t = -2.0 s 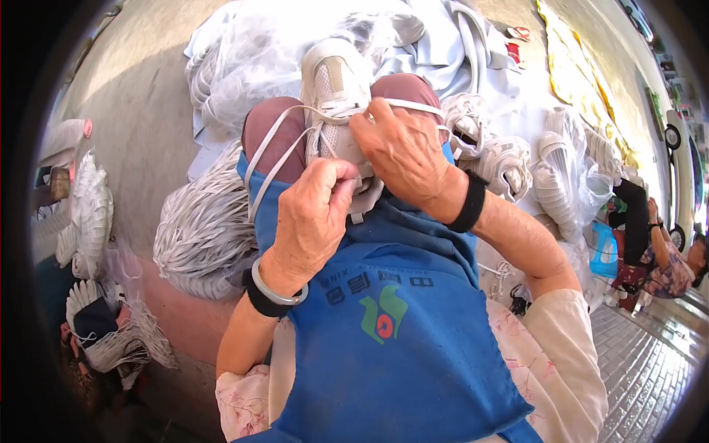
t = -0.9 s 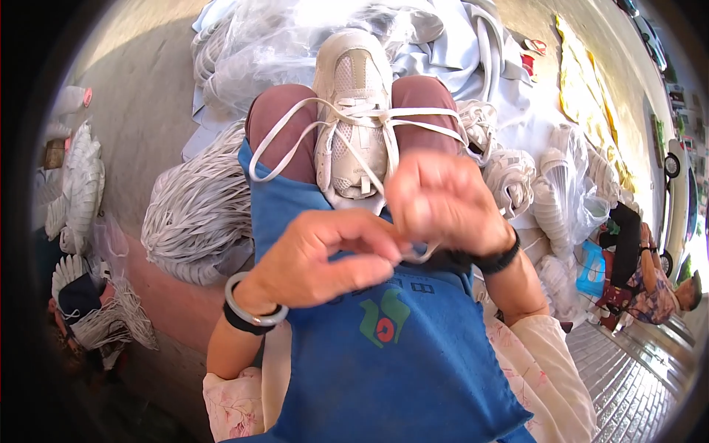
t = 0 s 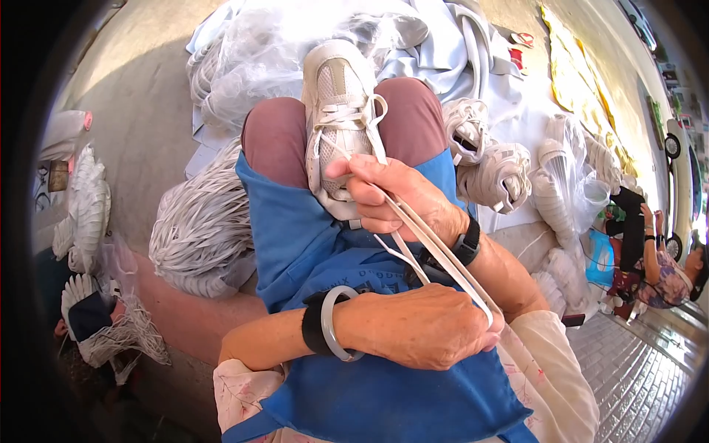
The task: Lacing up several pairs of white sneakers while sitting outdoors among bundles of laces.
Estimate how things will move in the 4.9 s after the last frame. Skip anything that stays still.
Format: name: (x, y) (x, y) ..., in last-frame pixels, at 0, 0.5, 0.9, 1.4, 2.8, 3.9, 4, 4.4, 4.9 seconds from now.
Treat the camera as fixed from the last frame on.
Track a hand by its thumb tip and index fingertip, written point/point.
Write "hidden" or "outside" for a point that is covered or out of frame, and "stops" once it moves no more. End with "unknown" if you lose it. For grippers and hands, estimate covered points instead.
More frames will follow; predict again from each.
white sneaker: (342, 127) (343, 124) (327, 113) (340, 119) (340, 117) (341, 130) stops
white shoelace: (382, 166) (372, 180) (345, 166) (371, 165) (369, 157) (345, 136) stops
left hand: (478, 348)/(475, 339) (324, 144)/(319, 139) (307, 135)/(306, 133) (327, 127)/(325, 123) (423, 254)/(420, 273) (84, 324)/(80, 308) (85, 312)/(82, 296) (251, 167)/(259, 146) (287, 172)/(292, 170)
right hand: (358, 153)/(336, 176) (349, 215)/(347, 245) (319, 207)/(321, 233) (360, 253)/(360, 268) (352, 175)/(329, 188) (487, 109)/(482, 117) (487, 106)/(480, 111) (432, 166)/(425, 158) (405, 183)/(403, 177)

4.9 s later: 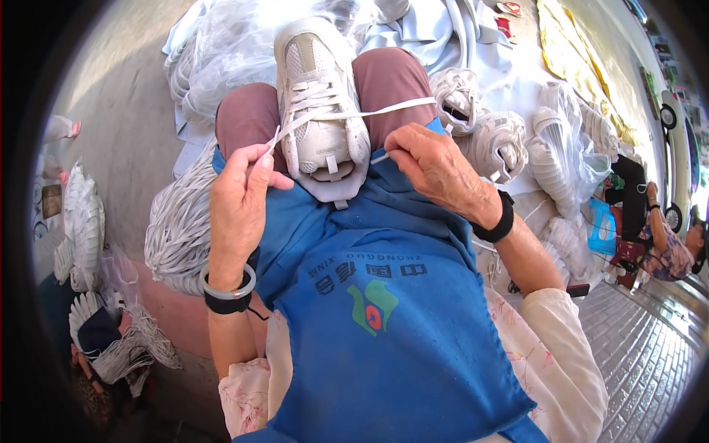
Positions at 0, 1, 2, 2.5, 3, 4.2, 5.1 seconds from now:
left hand: (267, 157)/(272, 155) (273, 142)/(274, 143) (281, 124)/(282, 127) (285, 125)/(282, 127) (293, 150)/(275, 124) (295, 140)/(293, 131) (282, 133)/(290, 117)
right hand: (393, 157)/(391, 152) (368, 100)/(367, 99) (368, 108)/(369, 110) (368, 107)/(367, 109) (366, 108)/(372, 111) (357, 100)/(357, 103) (357, 105)/(364, 109)

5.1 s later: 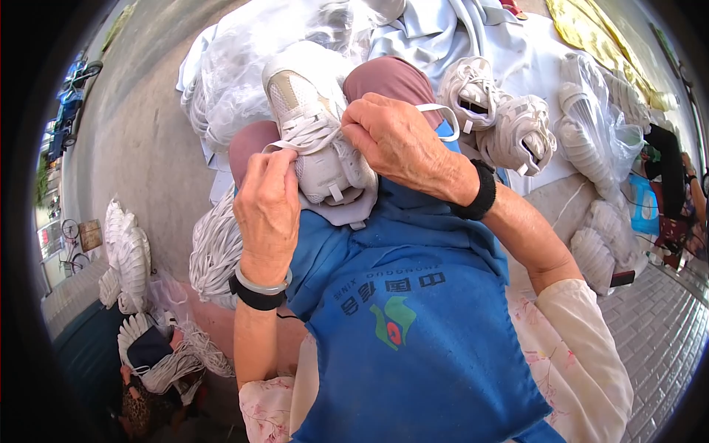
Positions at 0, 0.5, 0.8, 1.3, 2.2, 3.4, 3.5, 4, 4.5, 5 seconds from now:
white shoelace: (310, 135) (306, 142) (305, 129) (310, 128) (284, 158) (294, 170) (289, 177) (296, 148) (294, 153) (294, 154)
left hand: (286, 167)/(290, 152) (352, 190)/(351, 186) (330, 157)/(328, 146) (324, 150)/(320, 137) (329, 388)/(338, 377) (268, 227)/(283, 238) (286, 241)/(301, 244) (346, 287)/(363, 300) (391, 315)/(395, 329) (427, 321)/(423, 335)
right hand: (350, 128)/(361, 129) (348, 131)/(357, 131) (348, 138)/(352, 124) (351, 150)/(351, 137) (343, 217)/(310, 192) (337, 305)/(319, 304) (345, 244)/(330, 242) (354, 146)/(349, 136) (356, 143)/(347, 129) (310, 177)/(302, 198)

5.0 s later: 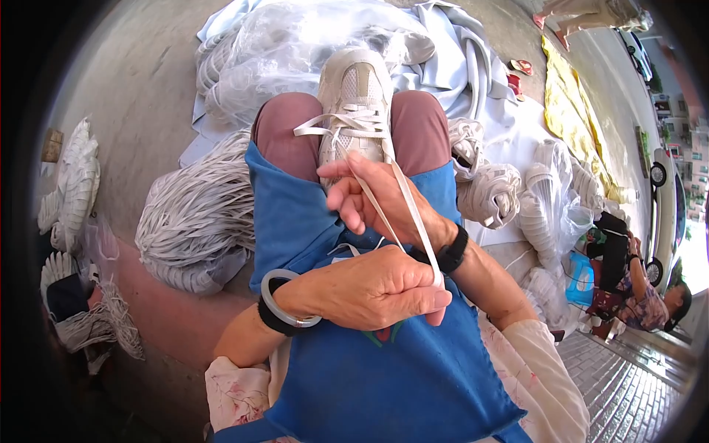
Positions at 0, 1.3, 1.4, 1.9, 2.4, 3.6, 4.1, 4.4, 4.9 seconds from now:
white shoelace: (360, 131) (341, 157) (340, 157) (332, 158) (369, 169) (359, 131) (358, 129) (356, 145) (361, 149)
left hand: (444, 301)/(426, 322) (332, 176)/(334, 206) (334, 178)/(336, 208) (251, 216)/(262, 262) (402, 322)/(364, 328) (339, 124)/(339, 120) (341, 125)/(339, 118) (330, 136)/(319, 135) (327, 135)/(324, 141)
right hand: (351, 158)/(325, 177) (386, 153)/(386, 145) (385, 141)/(385, 133) (392, 141)/(389, 134) (380, 159)/(373, 176) (369, 181)/(365, 142) (368, 180)/(364, 132) (385, 181)/(382, 152) (348, 218)/(349, 211)

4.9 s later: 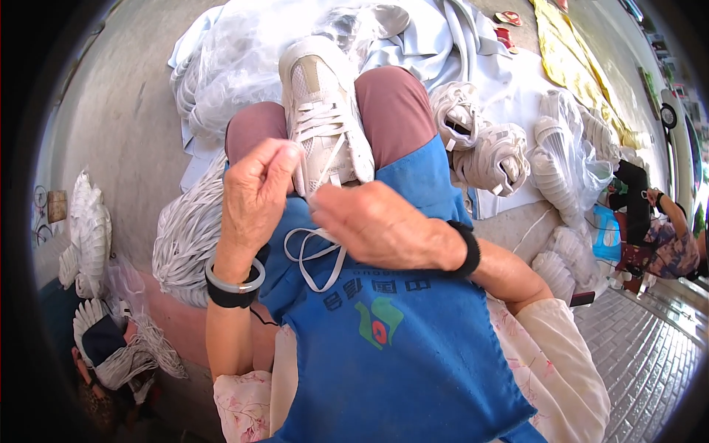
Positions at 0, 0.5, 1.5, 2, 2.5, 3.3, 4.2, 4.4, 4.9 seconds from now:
white shoelace: (327, 150) (320, 143) (386, 146) (324, 142) (321, 138) (319, 129) (328, 132) stops
left hand: (286, 145)/(287, 150) (317, 201)/(329, 222) (80, 191)/(80, 170) (85, 291)/(91, 279) (84, 325)/(83, 306) (99, 267)/(110, 255) (304, 159)/(299, 158) (305, 156)/(298, 162) (313, 153)/(308, 155)
right hand: (329, 224)/(329, 216) (352, 181)/(339, 160) (640, 151)/(630, 134) (474, 150)/(447, 154) (381, 180)/(365, 194) (334, 165)/(340, 203) (344, 178)/(354, 224) stops

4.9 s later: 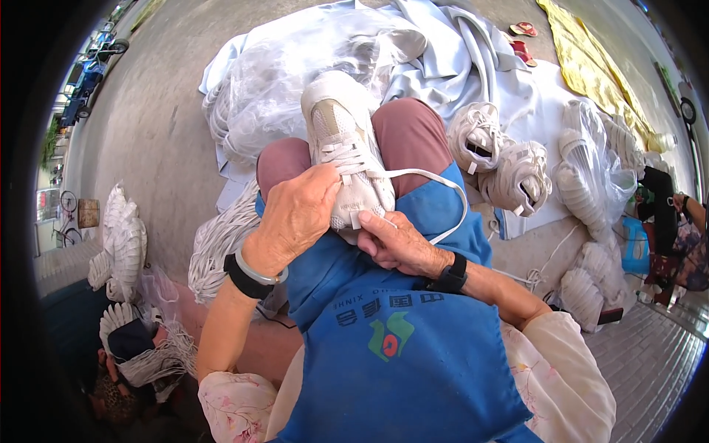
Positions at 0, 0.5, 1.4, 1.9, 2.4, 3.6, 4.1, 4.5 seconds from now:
white sneaker: (346, 153) (342, 156) (336, 148) (334, 151) (341, 149) (342, 167) stops
white shoelace: (351, 165) (348, 167) (335, 164) (335, 177) (341, 173) (384, 183) (380, 174) (353, 169)
left hand: (335, 185)/(331, 187) (330, 175)/(326, 173) (348, 198)/(363, 186) (360, 208)/(377, 199) (358, 221)/(376, 231) (473, 291)/(464, 303) (352, 245)/(350, 252) (343, 224)/(360, 226)
right hand: (363, 209)/(372, 249) (362, 207)/(373, 246) (363, 170)/(361, 162) (376, 189)/(373, 185) (406, 175)/(407, 170) (544, 235)/(530, 247) (480, 238)/(478, 230) (369, 183)/(374, 168)

